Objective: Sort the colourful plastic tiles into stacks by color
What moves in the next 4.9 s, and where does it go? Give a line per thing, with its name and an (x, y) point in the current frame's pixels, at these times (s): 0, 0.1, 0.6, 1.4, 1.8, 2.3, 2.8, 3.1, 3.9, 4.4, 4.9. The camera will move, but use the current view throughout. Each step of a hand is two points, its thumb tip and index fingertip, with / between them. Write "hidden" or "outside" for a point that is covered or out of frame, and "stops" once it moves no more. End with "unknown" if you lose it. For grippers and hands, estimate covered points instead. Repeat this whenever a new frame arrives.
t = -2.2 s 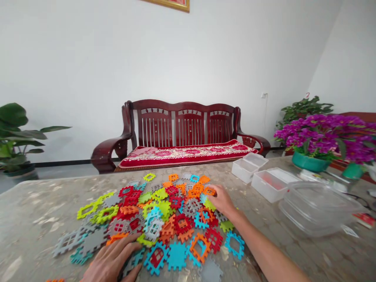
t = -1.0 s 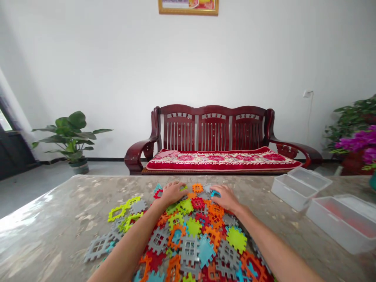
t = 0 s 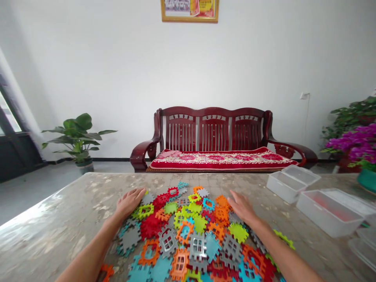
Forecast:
pile of colourful plastic tiles: (191, 235) (190, 236) (190, 235) (191, 230) (191, 230) (190, 243) (194, 249) (193, 247) (191, 251) (191, 248) (187, 245)
left hand: (145, 190)/(146, 189) (146, 192)/(147, 191) (167, 188)/(170, 191) (189, 182)/(190, 185) (194, 180)/(197, 189) (175, 178)/(180, 184) (128, 206)/(133, 205) (144, 195)/(151, 197) outside/(218, 275) outside/(228, 257) (211, 246)/(219, 230)
right hand: (229, 198)/(229, 191) (227, 200)/(226, 192) (217, 198)/(212, 193) (203, 188)/(204, 183) (199, 183)/(195, 187) (226, 190)/(219, 186) (262, 217)/(257, 211) (244, 203)/(237, 202) (244, 234)/(242, 216) (226, 234)/(225, 227) (213, 208)/(209, 220)

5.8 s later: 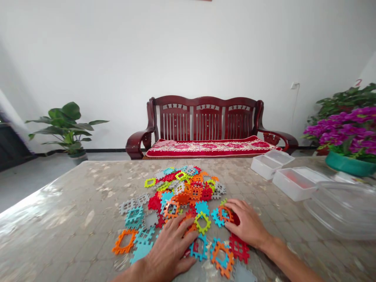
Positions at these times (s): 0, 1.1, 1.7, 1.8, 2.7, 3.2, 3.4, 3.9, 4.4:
pile of colourful plastic tiles: (181, 213) (184, 211) (184, 208) (184, 207) (184, 207) (188, 204) (188, 203) (189, 205) (190, 213)
left hand: (192, 255)/(200, 236) (146, 253)/(152, 223) (171, 216)/(176, 211) (176, 200)/(180, 196) (157, 170)/(162, 172) (182, 168)/(182, 171) (186, 164)/(186, 165) (203, 174)/(203, 172) (180, 168)/(181, 165)
right hand: (227, 223)/(223, 206) (232, 271)/(220, 236) (215, 199)/(211, 191) (209, 188)/(207, 179) (212, 175)/(209, 176) (206, 182)/(203, 180) (215, 178)/(211, 178) (223, 178)/(218, 179) (218, 182)/(214, 179)

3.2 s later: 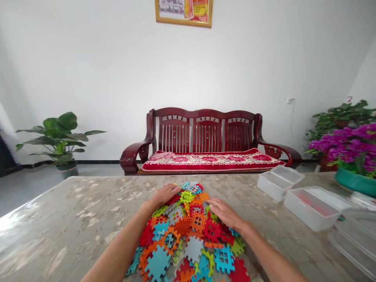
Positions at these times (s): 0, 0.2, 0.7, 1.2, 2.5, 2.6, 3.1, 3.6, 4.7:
pile of colourful plastic tiles: (187, 233) (188, 231) (189, 234) (190, 246) (188, 251) (188, 250) (190, 246) stops
grey lattice tile: hidden hidden hidden hidden (209, 193) (209, 193) (209, 193) (207, 193) (225, 193)
left hand: (181, 187)/(181, 190) (186, 182)/(186, 182) (205, 194)/(205, 191) (179, 188)/(180, 184) (143, 203)/(147, 204) (144, 203)/(146, 204) (145, 202)/(147, 204) (145, 202)/(147, 203) (144, 196)/(146, 198)
right hand: (209, 205)/(205, 202) (220, 201)/(214, 200) (229, 201)/(222, 201) (223, 206)/(218, 201) (233, 202)/(223, 206) (233, 201)/(223, 205) (231, 200)/(225, 201) (214, 207)/(209, 196) (227, 197)/(225, 186)

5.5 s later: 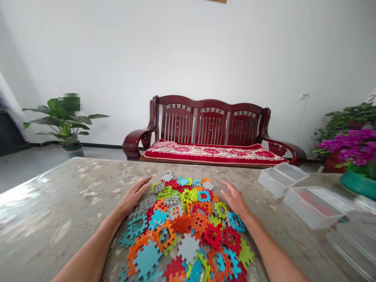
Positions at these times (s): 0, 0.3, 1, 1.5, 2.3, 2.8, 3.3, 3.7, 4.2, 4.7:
solid grey tile: (208, 185) (208, 185) (200, 186) (194, 185) (182, 185) (224, 187) (233, 200) (235, 200) (244, 194) (238, 188)
grey window tile: (167, 176) (167, 176) (170, 175) (175, 175) (182, 176) stops
left hand: (150, 183)/(153, 178) (157, 185)/(160, 179) (169, 173)/(171, 170) (181, 170)/(190, 174) (145, 188)/(148, 186) stops
right hand: (222, 191)/(219, 182) (209, 191)/(207, 184) (202, 184)/(201, 180) (215, 183)/(211, 180) (182, 192)/(179, 179) (229, 186)/(222, 183) (238, 201)/(233, 194) (239, 207)/(232, 196) (247, 201)/(244, 186) (242, 192)/(240, 177)

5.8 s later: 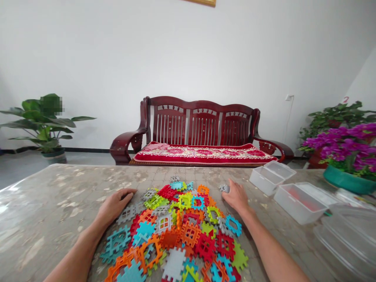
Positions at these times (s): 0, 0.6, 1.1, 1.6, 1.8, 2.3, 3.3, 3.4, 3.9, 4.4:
solid grey tile: (227, 188) (238, 190) stops
grey window tile: (175, 179) (175, 179) (175, 179) (175, 179) (175, 179) (173, 181) (196, 176) (209, 177) (223, 190) (226, 191)
left hand: (133, 193)/(136, 192) (133, 194)/(136, 192) (133, 194)/(136, 192) (140, 193)/(144, 190) (144, 194)/(148, 191) stops
right hand: (226, 192)/(228, 180) (237, 195)/(238, 181) (235, 191)/(232, 182) (222, 187)/(218, 188) (201, 182)/(197, 178) (172, 184)/(172, 184) (200, 176)/(195, 174) (215, 178)/(209, 175) (231, 194)/(227, 186) (226, 194)/(231, 183)

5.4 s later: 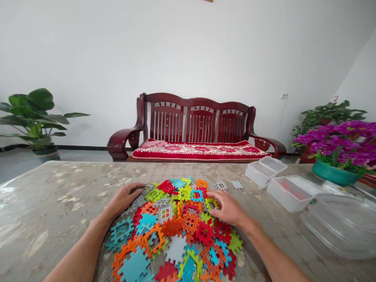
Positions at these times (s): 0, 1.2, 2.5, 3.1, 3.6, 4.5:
grey window tile: (222, 216) (222, 216) (222, 216) (222, 216) (225, 219) (238, 183)
right hand: (213, 212)/(206, 195) (216, 191)/(211, 186) (211, 196)/(207, 188) (230, 225)/(219, 207) (230, 232)/(218, 214) (241, 188)/(238, 178)

